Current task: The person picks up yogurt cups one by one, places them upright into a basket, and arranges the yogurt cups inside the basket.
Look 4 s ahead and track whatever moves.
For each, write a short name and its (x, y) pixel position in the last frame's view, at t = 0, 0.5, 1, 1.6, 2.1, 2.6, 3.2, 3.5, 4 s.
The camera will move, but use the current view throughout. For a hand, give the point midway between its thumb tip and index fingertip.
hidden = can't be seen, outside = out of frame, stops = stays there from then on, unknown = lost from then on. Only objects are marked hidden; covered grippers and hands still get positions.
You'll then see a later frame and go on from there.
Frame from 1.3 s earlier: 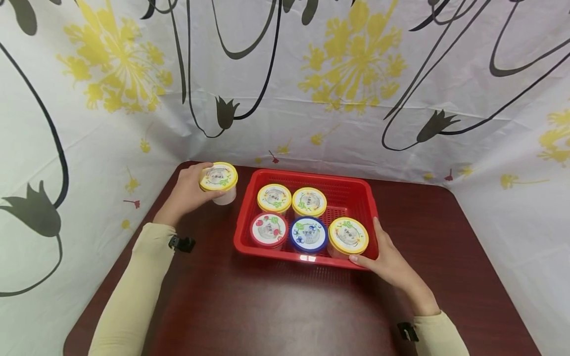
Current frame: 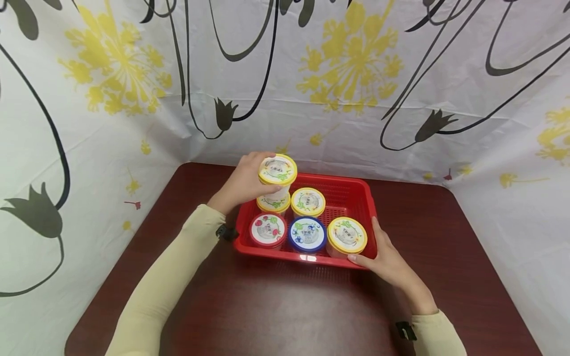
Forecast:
yogurt cup with yellow-rimmed lid: (278, 175) (292, 179) (318, 184) (345, 190) (350, 196) (351, 198) (346, 203) (345, 203) (341, 204)
left hand: (282, 172) (298, 175) (324, 179) (350, 185) (355, 193) (350, 193) (346, 203) (346, 201) (325, 195)

